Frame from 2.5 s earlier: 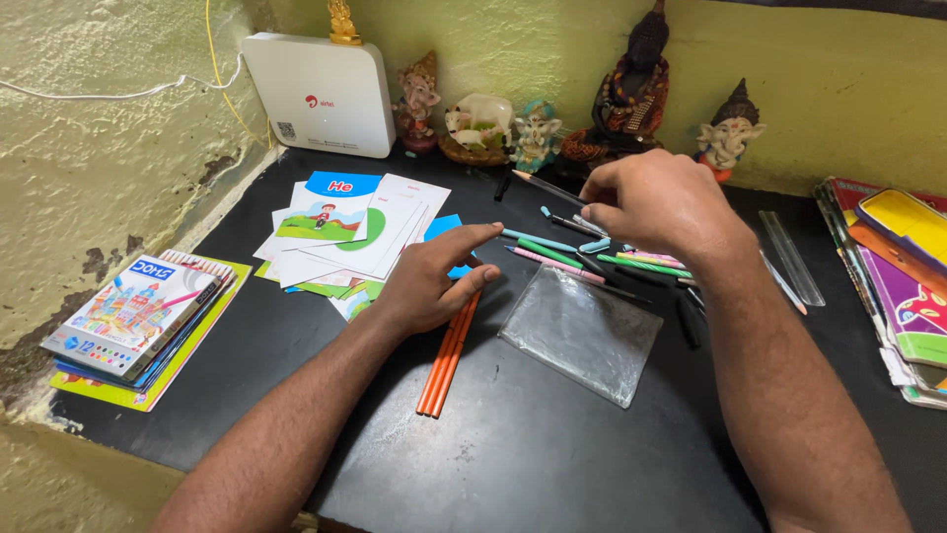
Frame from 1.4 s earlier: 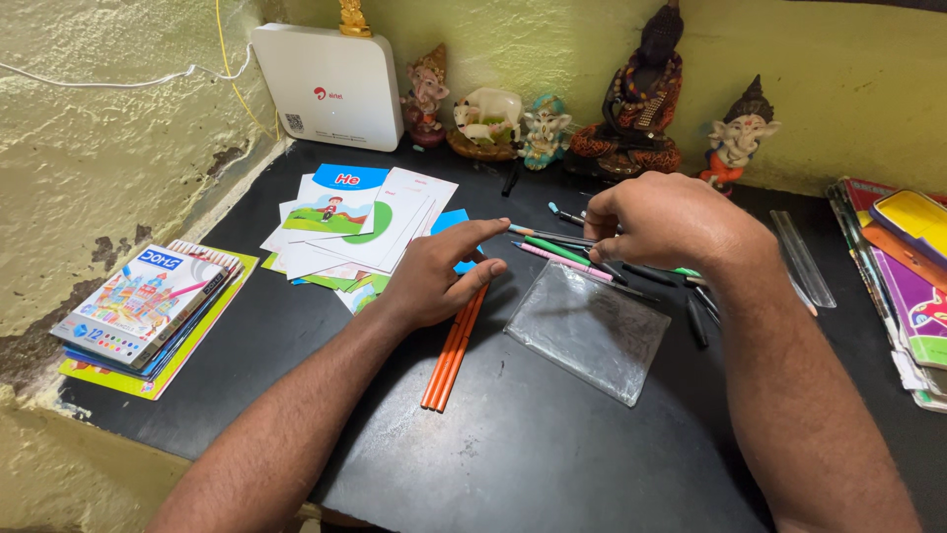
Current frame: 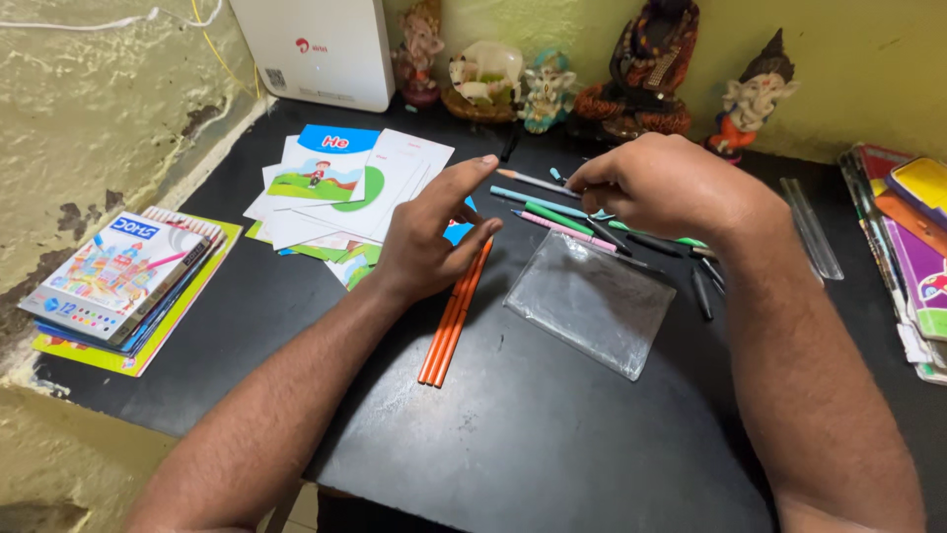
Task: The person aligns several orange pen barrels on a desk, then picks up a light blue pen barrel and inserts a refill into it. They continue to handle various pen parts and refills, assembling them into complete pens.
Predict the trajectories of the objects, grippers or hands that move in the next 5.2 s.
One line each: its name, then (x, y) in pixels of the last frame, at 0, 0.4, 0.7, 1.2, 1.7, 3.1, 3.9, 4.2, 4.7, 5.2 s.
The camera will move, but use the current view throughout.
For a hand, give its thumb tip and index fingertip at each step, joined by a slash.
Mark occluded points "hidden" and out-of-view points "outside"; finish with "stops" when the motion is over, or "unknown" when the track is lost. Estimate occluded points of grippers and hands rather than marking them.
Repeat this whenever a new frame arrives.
long grey striped pencil: (539, 184) (540, 205) (522, 199) (439, 233) (425, 299) (436, 319) stops
left hand: (496, 226)/(489, 161) (490, 216)/(494, 184) (484, 195)/(481, 171) (443, 174)/(444, 153) (460, 251)/(461, 233) (468, 249)/(463, 251) (458, 220)/(442, 229) (479, 214)/(477, 205) (535, 240)/(542, 225) (592, 225)/(590, 212)
right hand: (604, 207)/(572, 185) (588, 223)/(566, 205) (555, 236)/(532, 201) (505, 242)/(491, 209) (502, 255)/(500, 221) (525, 245)/(519, 214) (634, 183)/(620, 151) (732, 207)/(715, 186) (845, 207)/(830, 183) (763, 235)/(759, 217)

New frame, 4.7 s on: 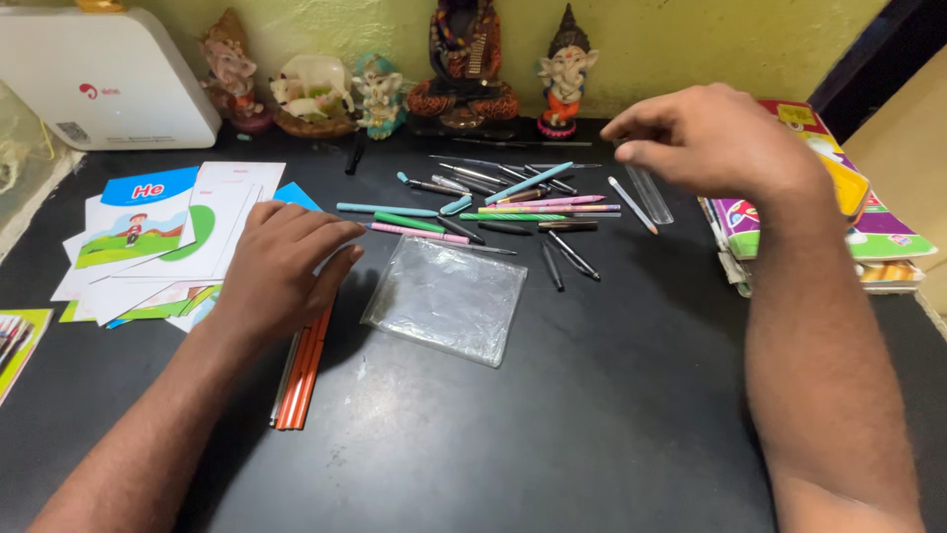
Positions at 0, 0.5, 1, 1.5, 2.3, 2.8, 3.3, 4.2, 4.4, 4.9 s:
short pencil with eraser tip: (633, 204) (618, 205) (508, 140) (360, 299) (302, 272) (249, 346) (256, 367) (271, 374) (273, 370) (260, 384)
left hand: (356, 252)/(359, 234) (408, 222)/(406, 208) (417, 215)/(420, 176) (339, 290)/(345, 287) (283, 297)/(294, 273) (237, 366)/(257, 303) (246, 370)/(262, 318) (262, 349)/(274, 310) (264, 342)/(273, 306) (300, 307)/(289, 277)
right hand: (629, 149)/(615, 128) (594, 185)/(589, 169) (529, 151)/(507, 124) (389, 320)/(376, 308) (389, 300)/(379, 250) (374, 331)/(358, 308) (340, 403)/(323, 370) (349, 415)/(337, 375) (350, 412)/(340, 370) (355, 395)/(347, 353)

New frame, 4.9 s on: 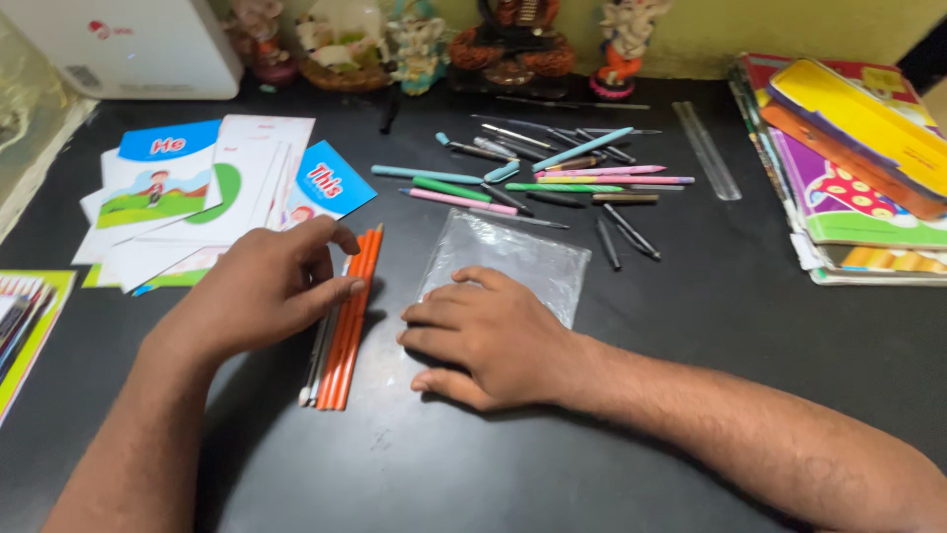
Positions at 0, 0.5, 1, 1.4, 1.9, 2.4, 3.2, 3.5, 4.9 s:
light blue pen barrel: (583, 148) (583, 148) (583, 148) (594, 108) (557, 140) (541, 148) (538, 168) (534, 167) (393, 198)
left hand: (357, 288)/(347, 255) (388, 239)/(382, 216) (435, 162)/(425, 141) (395, 187)/(391, 149) (397, 159)/(404, 138) (398, 186)/(403, 169) (390, 173)/(399, 162) (382, 167)/(387, 160) (385, 196)/(397, 176)
right hand: (416, 388)/(408, 342) (679, 98)/(681, 103) (654, 123)/(658, 121) (639, 151)/(635, 136) (616, 155)/(613, 132) (606, 160)/(602, 140) (621, 135)/(621, 116) (585, 186)/(579, 163) (475, 286)/(462, 286)

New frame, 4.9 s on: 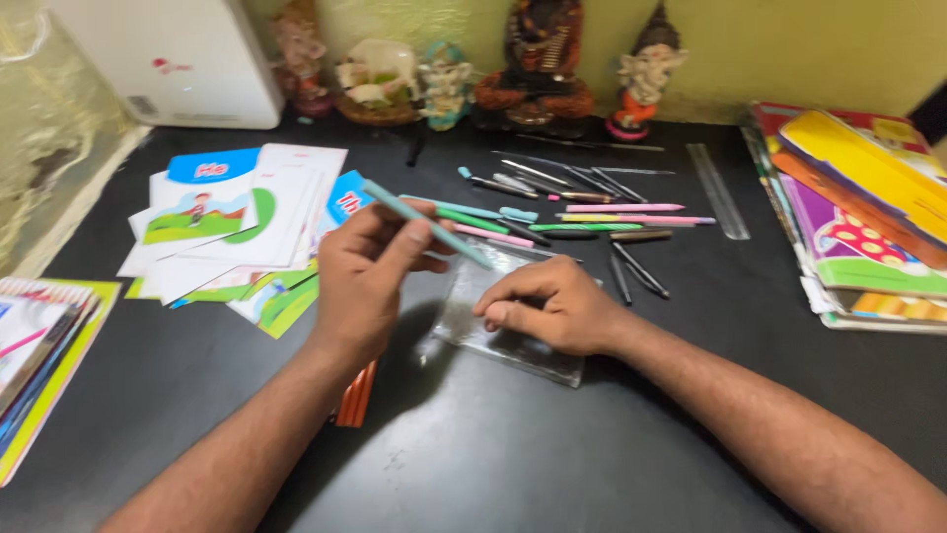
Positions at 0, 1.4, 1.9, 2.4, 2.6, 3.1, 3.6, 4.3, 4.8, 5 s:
light blue pen barrel: (426, 225) (449, 260) (420, 243) (417, 219) (414, 218) (422, 223) (443, 233) (450, 251) (457, 248) (441, 242)
thin blue-ink pen refill: (547, 158) (547, 158) (550, 164) (549, 106) (524, 119) (528, 141) (529, 119) (508, 148) (506, 150) (576, 117)
left hand: (422, 222)/(432, 206) (442, 260)/(461, 224) (429, 238)/(425, 211) (418, 226)/(419, 201) (421, 227)/(421, 196) (423, 242)/(428, 206) (440, 258)/(451, 228) (450, 268)/(460, 241) (451, 271)/(456, 243) (443, 260)/(450, 234)
right hand: (496, 308)/(483, 308) (627, 158)/(619, 144) (566, 172)/(564, 166) (569, 106)/(556, 101) (553, 124)/(541, 111) (561, 130)/(556, 108) (553, 80)/(546, 91) (515, 110)/(514, 121) (512, 121)/(514, 128) (612, 69)/(613, 74)

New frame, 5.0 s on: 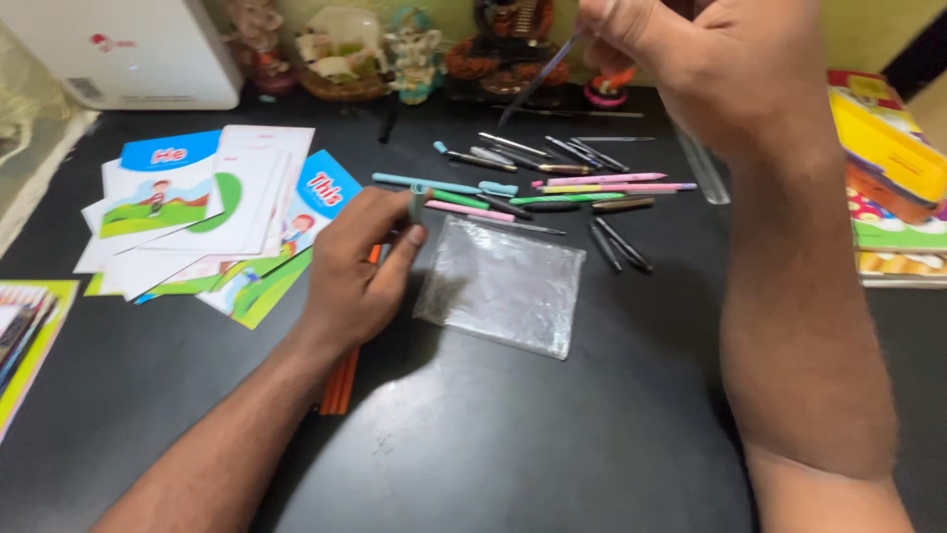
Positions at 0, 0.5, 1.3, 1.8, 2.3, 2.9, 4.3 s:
light blue pen barrel: (416, 212) (427, 214) (426, 235) (428, 238) (415, 206) (437, 237) (439, 250)
thin blue-ink pen refill: (550, 64) (527, 161) (506, 248) stops
thin dark-ink pen refill: (577, 113) (562, 112) (550, 111) (543, 136) (563, 92) (510, 38) (467, 158)
left hand: (419, 230)/(424, 202) (431, 232)/(439, 201) (425, 241)/(445, 208) (423, 243)/(442, 212) (425, 230)/(417, 210) (441, 252)/(445, 221) (447, 260)/(453, 226)
right hand: (586, 10)/(587, 18) (517, 147)/(497, 114) (589, 125)/(578, 102) (585, 141)/(584, 135) (554, 53)/(542, 36) (492, 121)/(468, 106) (497, 173)/outside

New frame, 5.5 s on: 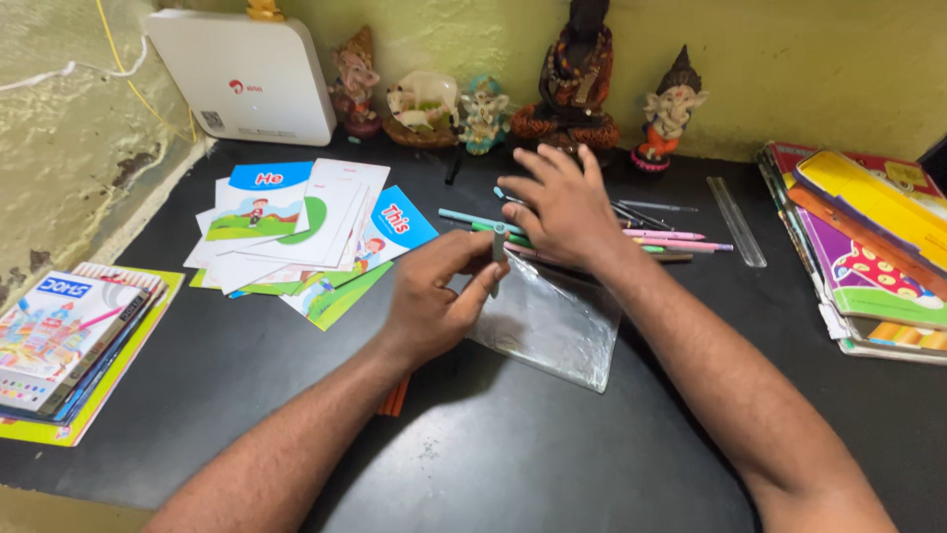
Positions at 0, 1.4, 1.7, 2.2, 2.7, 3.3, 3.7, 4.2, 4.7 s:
light blue pen barrel: (497, 256) (500, 260) (572, 228) (570, 160) (594, 190) (619, 159) (619, 151) (617, 150) (615, 142)
small light blue pen end plug: (499, 192) hidden hidden (753, 62) (673, 95) (655, 131) (649, 129) (644, 130) (639, 127)
left hand: (501, 268)/(503, 245) (505, 268)/(495, 198) (586, 211)/(613, 158) (589, 106)/(597, 50) (626, 160)/(641, 111) (623, 174)/(633, 132) (624, 169)/(628, 126) (621, 166)/(628, 126) (615, 153)/(626, 122)
right hand: (508, 213)/(506, 184) (587, 106)/(586, 80) (702, 38)/(685, 11) (778, 52)/(785, 19) (684, 104)/(686, 69) (676, 137)/(667, 103) (663, 134)/(661, 106) (658, 126)/(652, 105) (653, 125)/(653, 99)

